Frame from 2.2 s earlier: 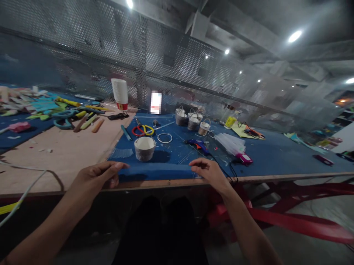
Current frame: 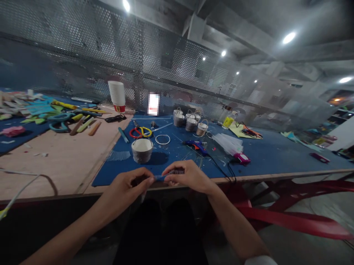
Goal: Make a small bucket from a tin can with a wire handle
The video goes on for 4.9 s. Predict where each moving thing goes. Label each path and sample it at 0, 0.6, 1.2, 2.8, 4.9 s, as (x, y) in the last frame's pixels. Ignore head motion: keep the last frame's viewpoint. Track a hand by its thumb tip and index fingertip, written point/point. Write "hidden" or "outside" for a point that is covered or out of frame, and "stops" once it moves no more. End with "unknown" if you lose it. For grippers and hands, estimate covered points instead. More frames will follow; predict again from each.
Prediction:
translucent ribbon strip: (159, 178) (154, 165) (153, 160) (114, 161) (175, 136)
left hand: (154, 178)/(152, 185) (135, 174)/(132, 180) (122, 168)/(120, 172) (111, 143)/(109, 145) (141, 157)/(131, 142)
right hand: (165, 178)/(164, 176) (177, 153)/(174, 156) (193, 148)/(186, 152) (188, 146)/(187, 145) (195, 145)/(201, 145)

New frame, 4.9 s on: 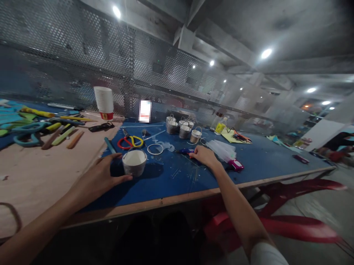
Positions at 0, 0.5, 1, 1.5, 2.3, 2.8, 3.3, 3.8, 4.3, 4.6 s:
small wrapped bucket with wire handle: (134, 163) (131, 160) (146, 162) (189, 152) (191, 150) (182, 147) (186, 157) (184, 135) (176, 135) (185, 154)
blue hot glue gun: (188, 152) (192, 147) (198, 139) (199, 139) (203, 146) (207, 141) (211, 142) (207, 146) (214, 144) (226, 141)
left hand: (132, 172)/(121, 154) (138, 168)/(126, 155) (151, 171)/(148, 155) (194, 163)/(193, 150) (196, 161)/(195, 146) (187, 156)/(184, 148) (183, 168)/(183, 150) (187, 142)/(185, 136) (180, 141)/(177, 136) (186, 163)/(184, 152)
right hand: (191, 153)/(196, 154) (194, 150)/(197, 154) (198, 142)/(199, 147) (198, 140)/(196, 146) (199, 141)/(198, 148) (208, 140)/(205, 145) (211, 143)/(208, 148) (207, 146)/(203, 151) (216, 144)/(211, 148) (221, 143)/(218, 146)

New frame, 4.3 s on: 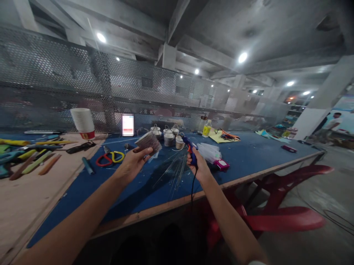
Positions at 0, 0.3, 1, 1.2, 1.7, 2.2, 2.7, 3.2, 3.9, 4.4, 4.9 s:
small wrapped bucket with wire handle: (149, 145) (162, 162) (176, 159) (171, 161) (139, 164) (126, 168) (122, 166) (120, 167) (122, 168) stops
blue hot glue gun: (190, 148) (200, 143) (190, 137) (201, 135) (169, 161) (159, 171) (161, 176) (162, 176) stops
left hand: (154, 150)/(153, 145) (163, 171)/(164, 160) (175, 173)/(183, 157) (171, 173)/(176, 158) (137, 170)/(144, 159) (123, 172)/(133, 163) (129, 175)/(119, 159) (128, 178)/(117, 159) (129, 179)/(115, 160) stops
right hand: (193, 147)/(190, 152) (197, 146)/(196, 149) (190, 139)/(187, 141) (194, 139)/(192, 140) (160, 167)/(158, 170) (151, 179)/(152, 181) (154, 184)/(156, 185) (155, 183)/(159, 186) (156, 183)/(161, 187) (156, 182)/(165, 187) (157, 182)/(166, 184)

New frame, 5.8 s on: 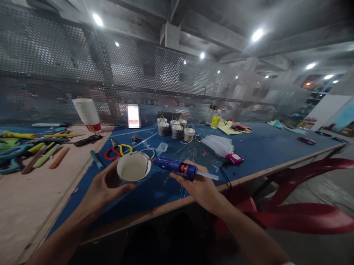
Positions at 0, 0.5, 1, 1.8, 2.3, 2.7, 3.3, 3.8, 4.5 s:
small wrapped bucket with wire handle: (134, 168) (136, 170) (138, 173) (130, 169) (127, 167) (126, 166) (126, 164) (128, 166) (129, 167)
blue hot glue gun: (176, 168) (176, 165) (174, 164) (176, 163) (174, 168) (174, 172) (172, 179) (173, 176) (175, 168)
left hand: (138, 186)/(132, 161) (135, 185)/(132, 162) (134, 188)/(138, 161) (123, 181)/(136, 160) (120, 179)/(135, 161) (125, 179)/(132, 156) (133, 179)/(124, 156) (133, 182)/(123, 157) (132, 184)/(126, 160)
right hand: (173, 175)/(182, 177) (173, 173)/(182, 175) (173, 171)/(182, 174) (172, 172)/(173, 172) (169, 177)/(168, 173) (167, 182)/(167, 182) (167, 187)/(176, 191) (170, 184)/(180, 188) (173, 177)/(180, 177)

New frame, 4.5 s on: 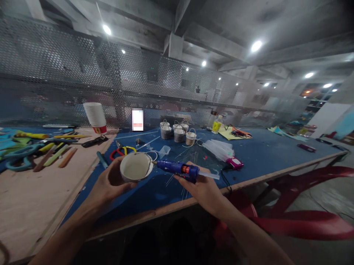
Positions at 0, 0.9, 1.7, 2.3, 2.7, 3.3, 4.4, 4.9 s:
small wrapped bucket with wire handle: (136, 167) (123, 159) (108, 158) (99, 162) (99, 166) (100, 172) (116, 192) (114, 201)
blue hot glue gun: (179, 169) (189, 147) (189, 154) (191, 158) stops
translucent ribbon strip: (164, 151) (164, 151) (164, 151) (162, 153) (165, 145) (146, 170) (145, 179) (149, 175)
left hand: (139, 183)/(133, 160) (127, 167)/(127, 148) (111, 164)/(110, 146) (99, 168)/(100, 148) unknown
right hand: (176, 177)/(183, 178) (185, 149)/(193, 156) (192, 153)/(200, 158) (165, 148)/(162, 149) (162, 134)/(163, 140) (158, 152)/(159, 152) (151, 175)/(142, 170) (162, 161)/(159, 154)

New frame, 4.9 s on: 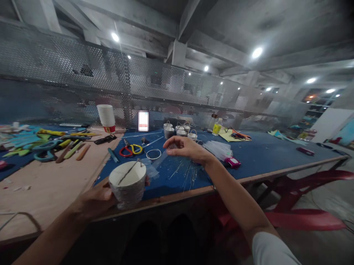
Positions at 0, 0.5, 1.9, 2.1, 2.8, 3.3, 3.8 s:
small wrapped bucket with wire handle: (128, 183) (133, 177) (136, 166) (135, 166) (139, 166) stops
translucent ribbon strip: (157, 163) (160, 157) (153, 179) (150, 179) (139, 172) (138, 175) (135, 180)
left hand: (106, 194)/(139, 170) (113, 185)/(138, 167) (126, 167)/(139, 158) (129, 165)/(139, 158) (138, 166)/(141, 158) (139, 167)/(142, 157) (143, 167)/(144, 159)
right hand: (167, 153)/(165, 148) (169, 142)/(170, 143) (140, 167)/(145, 167) (140, 167)/(144, 166) (140, 166)/(143, 166) (143, 166)/(146, 165) (143, 166)/(148, 165)

